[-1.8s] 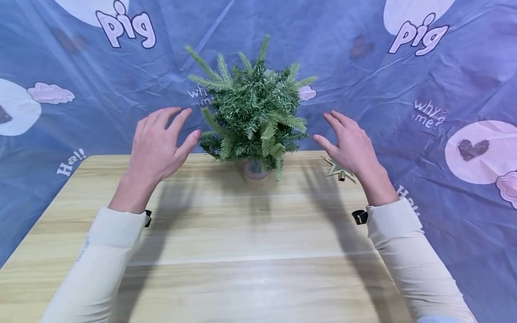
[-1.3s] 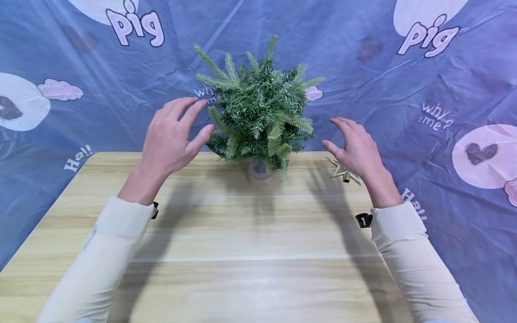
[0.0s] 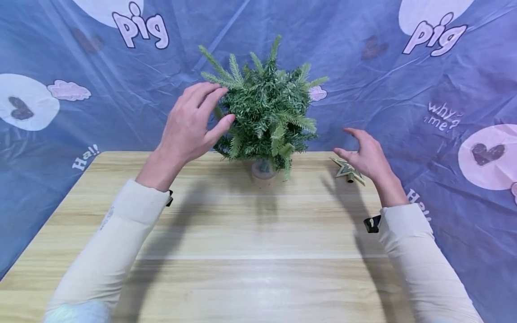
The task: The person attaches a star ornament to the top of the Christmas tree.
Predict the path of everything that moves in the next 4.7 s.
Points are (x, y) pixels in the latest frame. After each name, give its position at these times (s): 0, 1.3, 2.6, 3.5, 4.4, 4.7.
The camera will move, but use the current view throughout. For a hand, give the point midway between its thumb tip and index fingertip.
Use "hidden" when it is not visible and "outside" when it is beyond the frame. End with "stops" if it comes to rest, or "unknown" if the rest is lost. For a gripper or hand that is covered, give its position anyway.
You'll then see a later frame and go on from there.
left hand: (233, 101) (256, 89) (267, 92) (269, 98) stops
right hand: (347, 138) (357, 144) (367, 155) (370, 165) (371, 171) (371, 173)

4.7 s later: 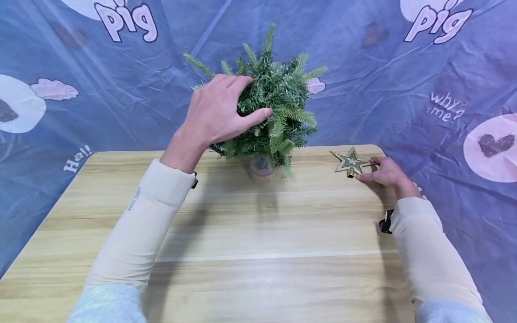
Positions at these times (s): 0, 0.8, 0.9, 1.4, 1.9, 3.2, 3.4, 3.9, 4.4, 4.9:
gold star tree topper: (351, 162) (351, 160) (351, 158) (350, 147) (352, 137) (349, 124) (348, 120) (347, 115) (346, 111) (344, 107)
right hand: (372, 168) (370, 165) (370, 163) (369, 152) (373, 143) (369, 132) (369, 129) (369, 123) (368, 119) (366, 115)

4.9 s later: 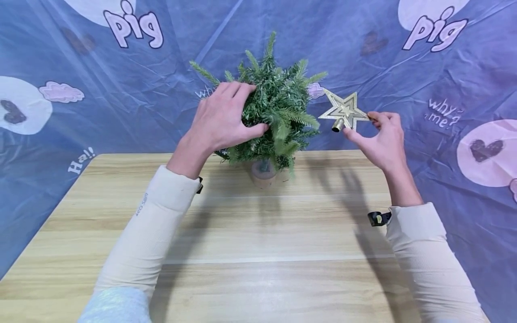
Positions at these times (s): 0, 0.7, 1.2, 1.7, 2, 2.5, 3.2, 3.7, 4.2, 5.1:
gold star tree topper: (344, 111) (341, 96) (343, 90) (341, 85) (340, 79) (336, 68) (328, 60) (322, 57) (315, 50) (305, 42)
right hand: (366, 120) (362, 107) (361, 102) (360, 98) (360, 92) (355, 81) (347, 72) (342, 68) (336, 63) (323, 54)

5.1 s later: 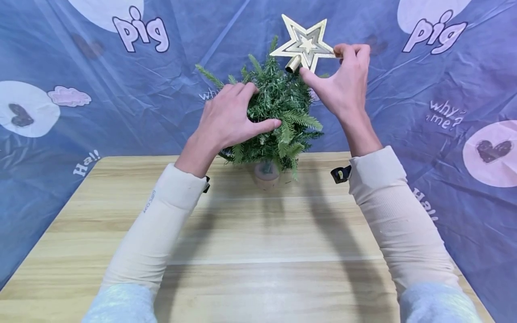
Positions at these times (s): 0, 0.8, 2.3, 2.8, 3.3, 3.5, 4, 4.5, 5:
gold star tree topper: (306, 45) (300, 38) (289, 37) (292, 39) (290, 48) (289, 47) (285, 45) (282, 44) (277, 40)
right hand: (324, 56) (317, 50) (306, 52) (305, 58) (304, 66) (305, 65) (303, 62) (300, 60) (299, 50)

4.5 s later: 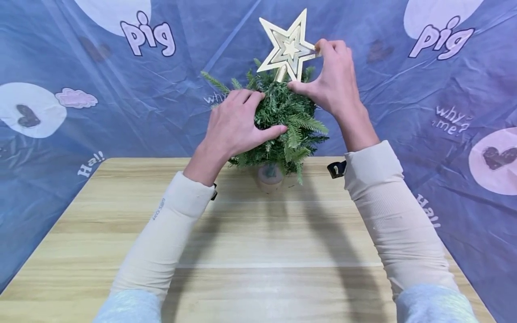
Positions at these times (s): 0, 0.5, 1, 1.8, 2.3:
gold star tree topper: (289, 48) (284, 44) (282, 41) stops
right hand: (307, 65) (306, 55) (305, 48) stops

